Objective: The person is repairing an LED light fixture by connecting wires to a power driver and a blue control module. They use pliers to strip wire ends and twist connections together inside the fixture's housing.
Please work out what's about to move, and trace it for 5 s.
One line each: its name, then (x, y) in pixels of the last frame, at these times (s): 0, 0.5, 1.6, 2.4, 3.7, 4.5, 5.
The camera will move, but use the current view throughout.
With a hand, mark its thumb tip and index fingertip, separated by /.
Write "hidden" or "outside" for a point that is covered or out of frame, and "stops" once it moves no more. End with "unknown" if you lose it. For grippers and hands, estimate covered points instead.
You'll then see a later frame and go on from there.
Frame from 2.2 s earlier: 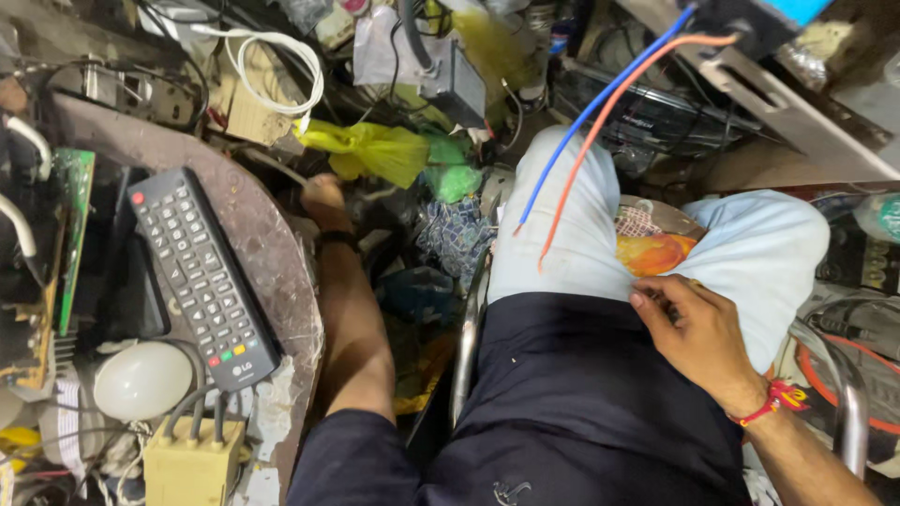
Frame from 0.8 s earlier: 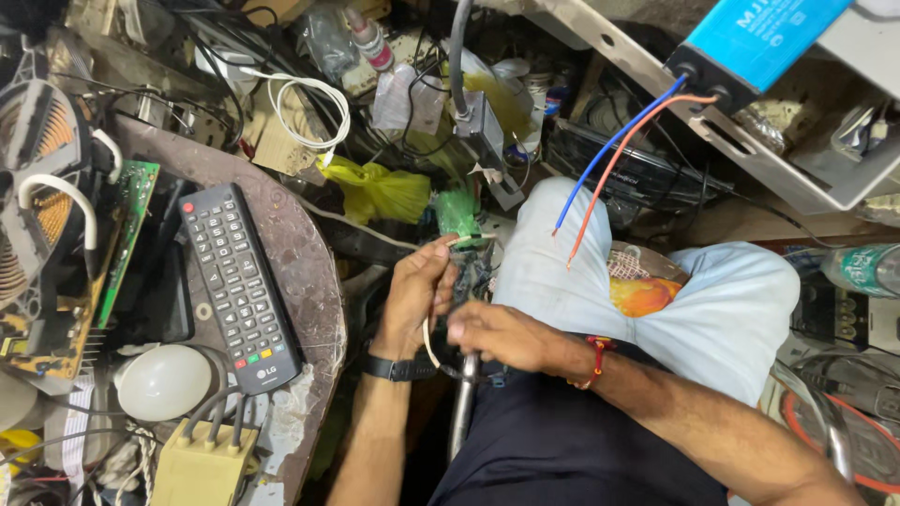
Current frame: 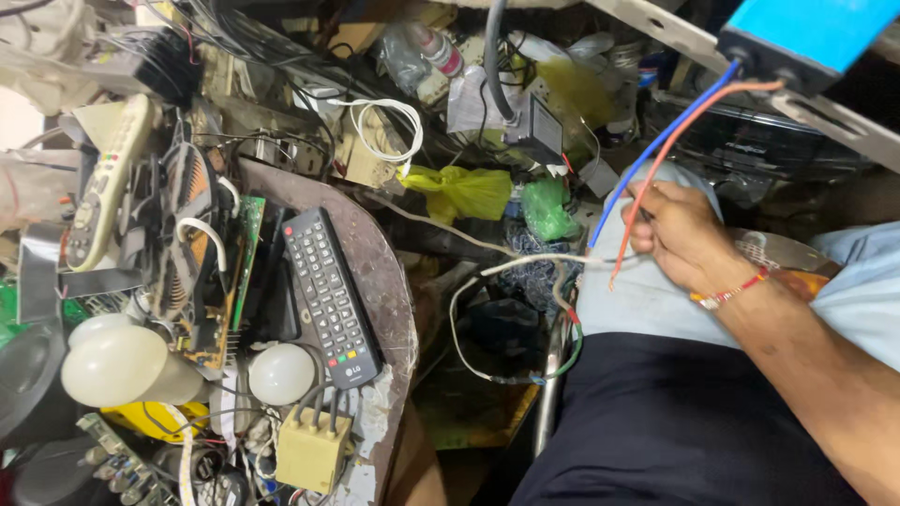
spliced white test cable with black leads: (485, 275) (515, 298) (573, 283) (606, 252) (595, 308) (607, 359) (610, 364)
left hand: (428, 274)/(427, 251) (388, 168)/(365, 141) (385, 166)/(357, 139) (547, 235)/(570, 235) (537, 284)/(528, 264) (585, 288)/(577, 270) (584, 290)/(575, 271)
right hand: (640, 185)/(629, 198) (629, 251)/(616, 248) (622, 265)/(626, 235) (626, 270)/(683, 195) (715, 272)/(728, 258) (717, 288)/(727, 275) (692, 292)/(709, 283)

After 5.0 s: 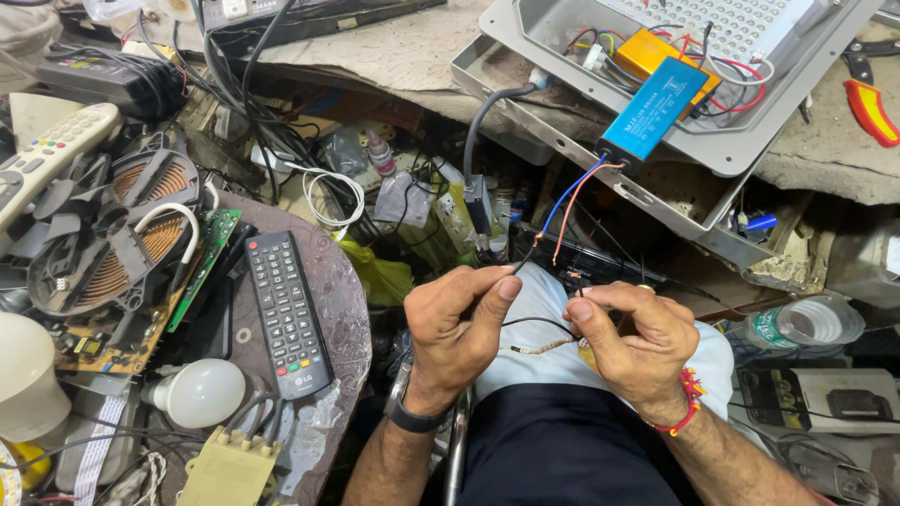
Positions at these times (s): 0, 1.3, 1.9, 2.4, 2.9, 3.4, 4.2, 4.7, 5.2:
right hand: (578, 302)/(588, 296) (569, 288)/(581, 284) (570, 287)/(579, 282) (571, 285)/(580, 282) (573, 286)/(580, 281) (576, 285)/(583, 281) (567, 272)/(574, 268) (569, 275)/(576, 274) (564, 282)/(570, 279)

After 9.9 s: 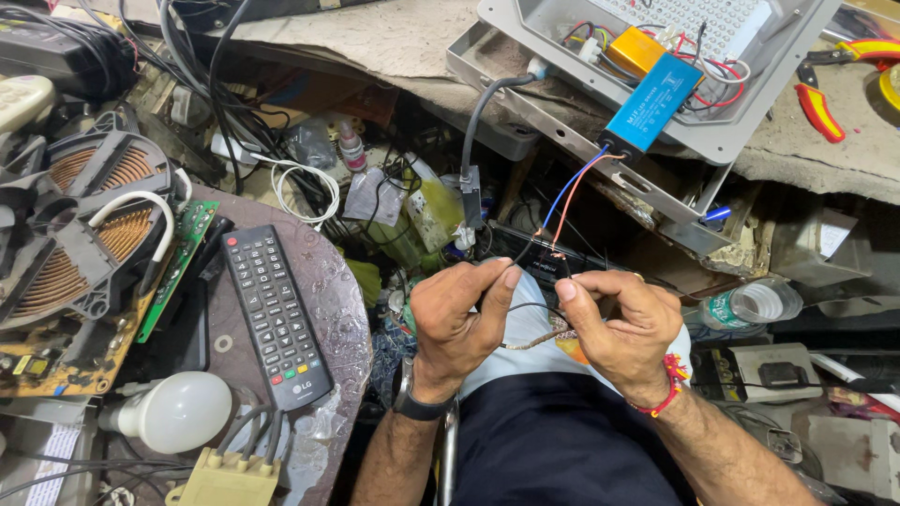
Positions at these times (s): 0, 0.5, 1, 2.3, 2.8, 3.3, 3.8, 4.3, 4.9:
spliced white test cable with black leads: (523, 344) (523, 345) (519, 344) (526, 346) (524, 346) (521, 350) (522, 352) (556, 355) (692, 381)
left hand: (517, 270)/(507, 264) (514, 267)/(505, 261) (510, 264)/(502, 260) (504, 268)/(496, 257) (502, 271)/(495, 260) (505, 270)/(498, 259) (508, 273)/(501, 261) (535, 305)/(535, 300) (725, 295)/(726, 298)
right hand: (566, 283)/(576, 282) (558, 283)/(573, 282) (559, 277)/(571, 277) (560, 283)/(574, 285) (559, 287)/(572, 286) (559, 292)/(577, 294) (560, 290)/(574, 289) (662, 321)/(655, 321) (765, 376)/(757, 378)

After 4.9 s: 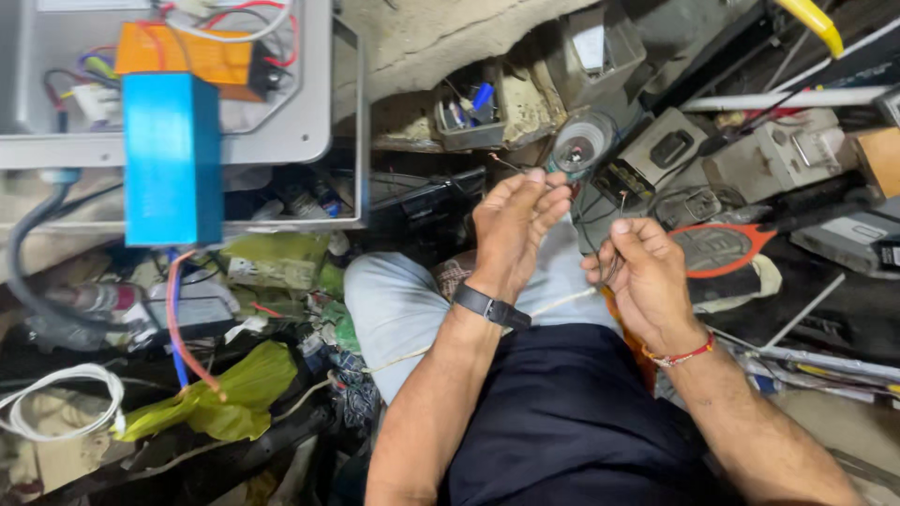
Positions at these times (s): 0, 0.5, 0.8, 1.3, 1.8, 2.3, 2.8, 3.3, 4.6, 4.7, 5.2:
blue LED driver: (172, 159) (172, 159) (172, 159) (172, 159) (202, 150) (134, 288) (210, 210) (317, 188) (318, 210) (279, 223) outside
spliced white test cable with black leads: (541, 309) (469, 321) (457, 326) (374, 308) stops
left hand: (537, 177)/(544, 176) (576, 320)/(561, 291) (516, 359)/(494, 339) (151, 480)/(153, 462) (264, 151)/(167, 159) (169, 255)/(106, 262) (268, 227)/(158, 258) (361, 208)/(291, 246) (331, 227)/(294, 234) (287, 228)/(232, 215) outside
right hand: (620, 226)/(615, 232) (737, 216)/(739, 212) (643, 214)/(636, 218) (586, 193)/(591, 182) (274, 80)/(271, 35) (261, 54)/(281, 30) (315, 100)/(314, 70) (358, 113)/(350, 79) (395, 130)/(383, 123) (401, 133)/(377, 127) outside

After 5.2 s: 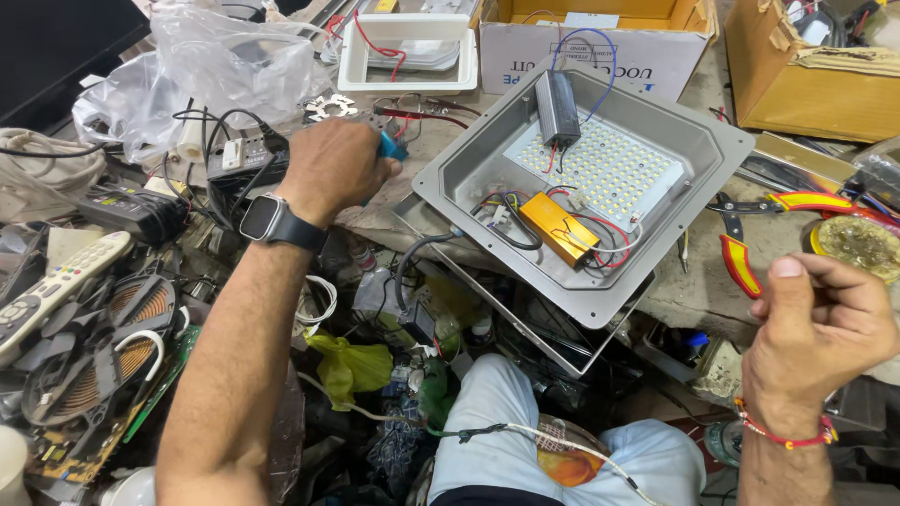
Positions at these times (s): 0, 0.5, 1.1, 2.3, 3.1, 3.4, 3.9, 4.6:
blue LED driver: (385, 146) (419, 164) (409, 169) stops
dark grey LED driver: (557, 108) (557, 108) (544, 97) (568, 240) (531, 228) (527, 201) (491, 189) hidden
left hand: (399, 170)/(371, 161) (425, 176)/(397, 169) (456, 166)/(443, 168) (443, 96)/(469, 95) (381, 173)/(393, 170) (404, 222)/(385, 231) (580, 237)/(582, 219) (596, 239)/(591, 230)
right hand: (785, 264)/(802, 266) (750, 214)/(761, 217) (551, 110)/(588, 54) (589, 299)/(635, 219) (627, 221)/(656, 210) (596, 190)/(607, 183) (607, 226)/(613, 189) (615, 233)/(650, 216)

